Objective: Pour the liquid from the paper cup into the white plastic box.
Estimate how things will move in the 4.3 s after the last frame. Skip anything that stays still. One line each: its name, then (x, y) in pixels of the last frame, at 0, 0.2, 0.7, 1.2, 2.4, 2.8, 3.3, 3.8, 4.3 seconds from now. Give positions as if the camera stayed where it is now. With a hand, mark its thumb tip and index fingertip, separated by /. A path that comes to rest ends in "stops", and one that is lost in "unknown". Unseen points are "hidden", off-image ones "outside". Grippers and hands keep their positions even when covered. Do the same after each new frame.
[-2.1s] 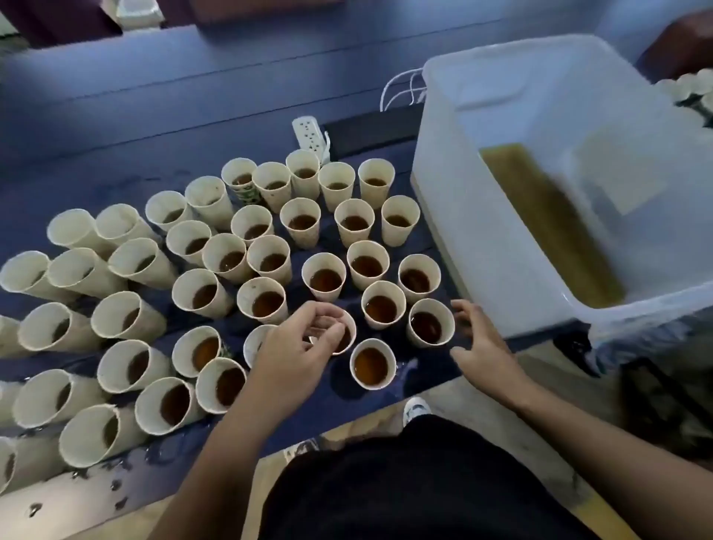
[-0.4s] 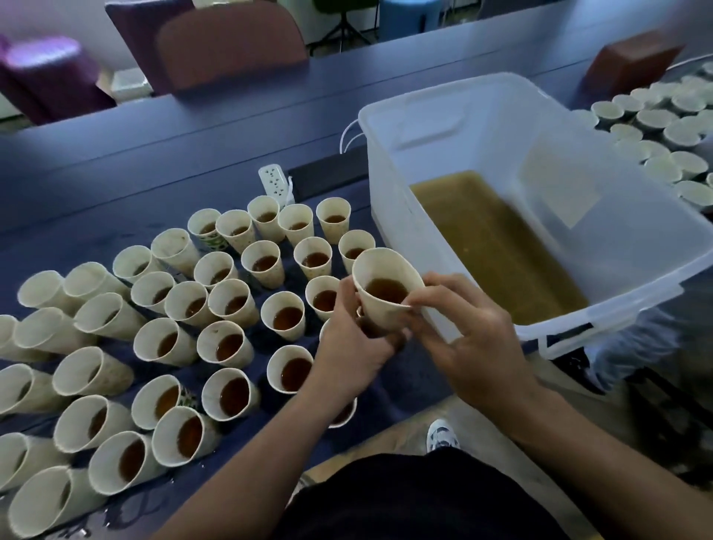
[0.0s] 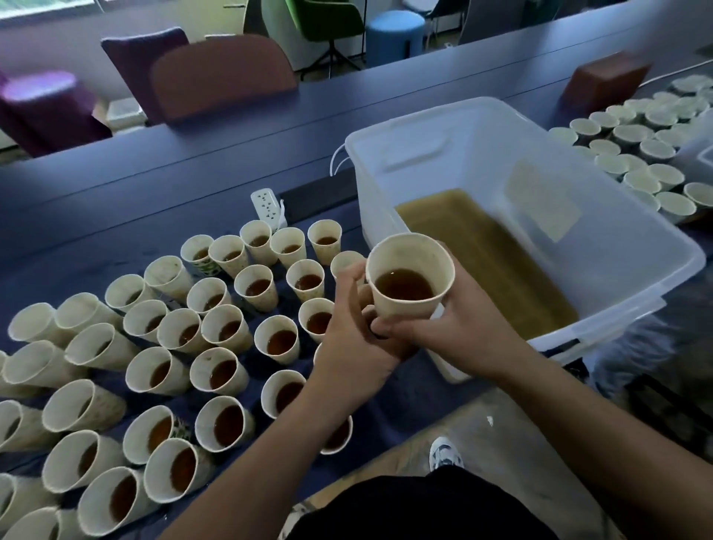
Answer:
white paper cup: (409, 278) (415, 274) (454, 230) (495, 232) (495, 215) (403, 277) (397, 370) stops
left hand: (412, 333)/(379, 279) (419, 336)/(378, 272) (422, 327)/(420, 271) (443, 344)/(455, 279) (417, 310)/(434, 282) (327, 316)/(333, 315) (352, 319)/(349, 301) (348, 316)/(347, 323) (349, 311)/(345, 318)
right hand: (373, 329)/(394, 244) (377, 313)/(398, 252) (425, 265)/(444, 226) (487, 263)/(493, 220) (488, 240)/(496, 202) (378, 315)/(391, 255) (386, 395)/(394, 355) (388, 387)/(412, 318) (392, 356)/(400, 308)

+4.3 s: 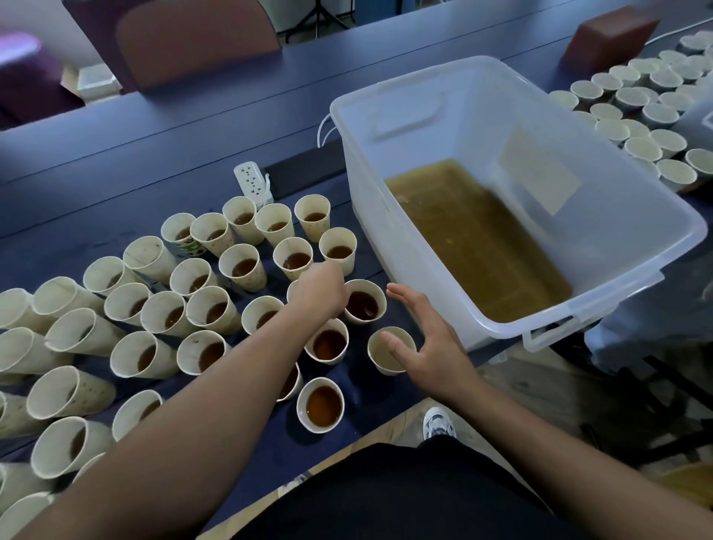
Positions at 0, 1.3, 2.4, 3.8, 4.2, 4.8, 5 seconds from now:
white paper cup: (363, 303) (464, 167) (473, 226) (398, 218) (357, 287) (364, 298) (367, 300)
left hand: (338, 290)/(334, 298) (355, 192)/(367, 195) (394, 268)/(412, 213) (304, 273)/(310, 267) (306, 327)/(303, 327) (306, 327)/(303, 331) (306, 329)/(300, 335)
right hand: (382, 335)/(389, 287) (429, 201)/(471, 135) (475, 247)/(477, 200) (378, 233)/(401, 189) (341, 297)/(359, 260) (356, 322)/(369, 260) (352, 298)/(372, 240)

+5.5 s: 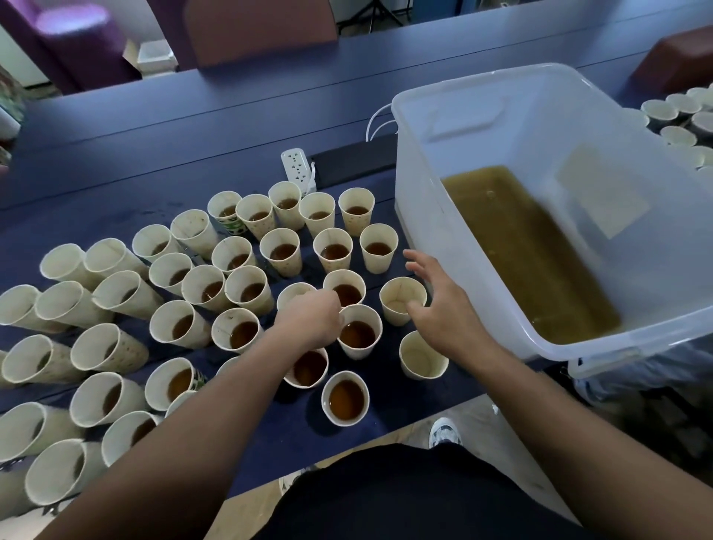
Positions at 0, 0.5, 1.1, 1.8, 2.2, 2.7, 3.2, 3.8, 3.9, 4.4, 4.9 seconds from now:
white paper cup: (359, 331) (381, 259) (535, 151) (542, 227) (545, 226) (530, 231) (529, 221) (371, 242) (357, 282) (371, 329) (378, 329)
left hand: (340, 313)/(331, 325) (343, 237)/(334, 259) (408, 184)/(406, 185) (475, 241)/(452, 200) (474, 239)/(452, 196) (474, 240)/(452, 197) (472, 235)/(455, 200) (343, 228)/(344, 244) (334, 258)/(333, 270) (333, 263)/(327, 272) (328, 277)/(322, 284)
right hand: (409, 302)/(405, 248) (349, 303)/(381, 236) (475, 200)/(529, 129) (536, 266)/(547, 211) (542, 257)/(554, 201) (554, 241)/(537, 196) (546, 239)/(538, 192) (356, 281)/(380, 202) (363, 256)/(367, 227) (378, 302)/(378, 304) (391, 298)/(389, 275)

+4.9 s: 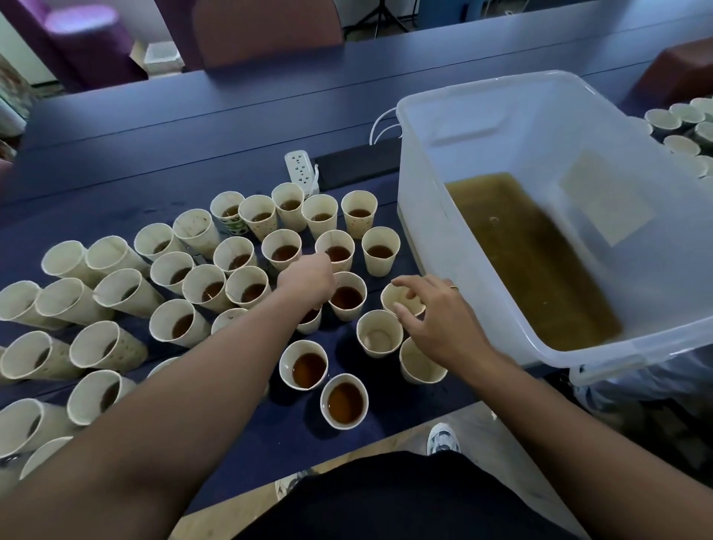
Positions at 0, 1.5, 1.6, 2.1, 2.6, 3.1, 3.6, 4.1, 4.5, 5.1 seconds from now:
white paper cup: (346, 296) (471, 191) (496, 180) (553, 216) (545, 234) (544, 224) (556, 195) (496, 172) (392, 202) (356, 275)
left hand: (330, 280)/(324, 287) (399, 136)/(397, 174) (411, 160)/(409, 180) (480, 258)/(458, 202) (481, 256)/(457, 200) (482, 256)/(457, 199) (482, 257)/(458, 202) (424, 164)/(431, 164) (348, 199)/(352, 193) (332, 256)/(333, 261)
right hand: (393, 302)/(392, 279) (423, 230)/(461, 182) (448, 221)/(488, 171) (534, 255)/(565, 197) (544, 265)/(557, 218) (567, 238)/(566, 200) (589, 197)/(581, 165) (484, 212)/(515, 147) (380, 239)/(403, 180) (398, 247)/(392, 212)

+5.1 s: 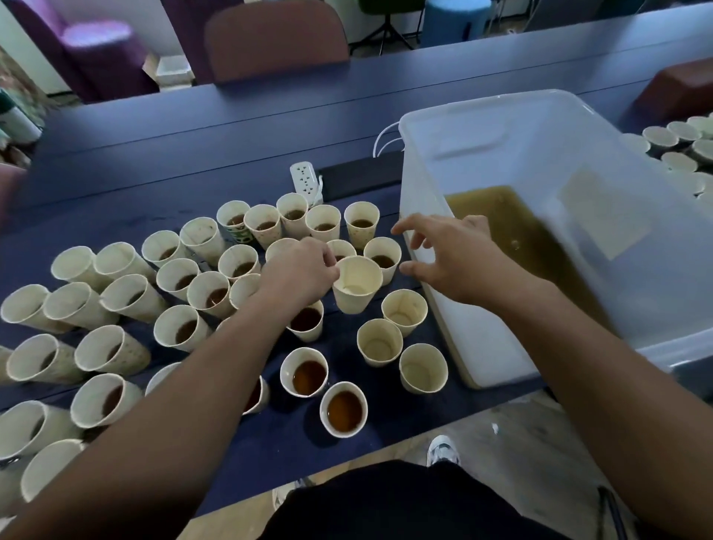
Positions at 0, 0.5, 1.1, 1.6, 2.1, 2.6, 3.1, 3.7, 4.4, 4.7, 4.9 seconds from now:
white paper cup: (356, 284) (343, 298) stops
white paper cup: (383, 258) (383, 258) (386, 259) (383, 228) (409, 171) (507, 169) (549, 207) (544, 228) (522, 196) (456, 194) (434, 204)
left hand: (334, 266)/(335, 270) (355, 254)/(352, 252) (355, 249)/(363, 252) (352, 214)/(354, 218) (373, 138)/(381, 162) (457, 103)/(455, 138) (482, 240)/(463, 196) (485, 253)/(455, 203) (463, 201)/(443, 182) (433, 149)/(432, 161) (415, 160)/(418, 176)
right hand: (398, 257)/(393, 224) (408, 280)/(401, 250) (411, 281)/(405, 260) (405, 281)/(400, 257) (380, 225)/(442, 148) (449, 208)/(489, 169) (527, 246)/(558, 194) (559, 240)/(570, 213) (510, 228)/(540, 189) (428, 232)/(465, 175) (407, 258)/(439, 187)

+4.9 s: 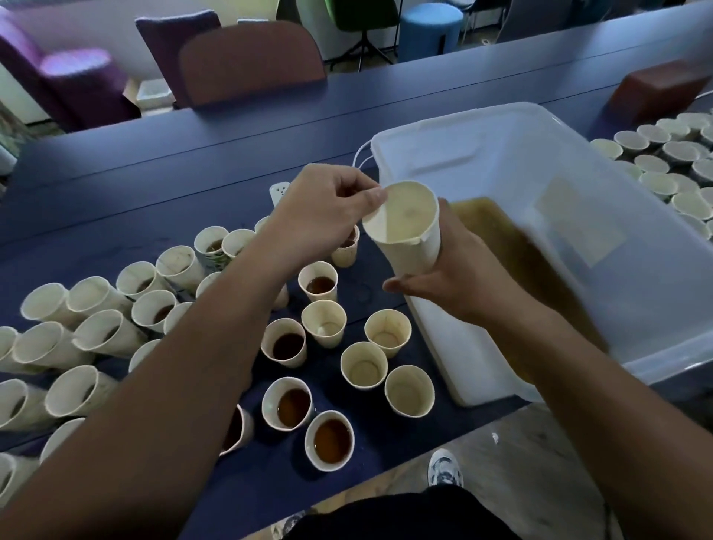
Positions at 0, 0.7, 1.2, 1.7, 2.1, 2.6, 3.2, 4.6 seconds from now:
white paper cup: (403, 227) (372, 270) (364, 283) stops
paper cup with dotted pattern: (345, 248) (345, 248) (345, 248) (349, 230) (342, 213) (374, 196) (508, 203) (523, 217)
left hand: (379, 186)/(383, 202) (349, 247)/(346, 260) (330, 228)/(330, 222) (319, 222)/(326, 224) (310, 203)/(312, 204) (343, 169)/(344, 196) (420, 189)/(418, 196) (453, 270)/(428, 227)
right hand: (379, 285)/(407, 210) (413, 275)/(418, 212) (421, 264)/(419, 226) (425, 266)/(421, 229) (420, 266)/(420, 227) (361, 265)/(397, 185) (454, 245)/(496, 182) (530, 224)/(520, 185)

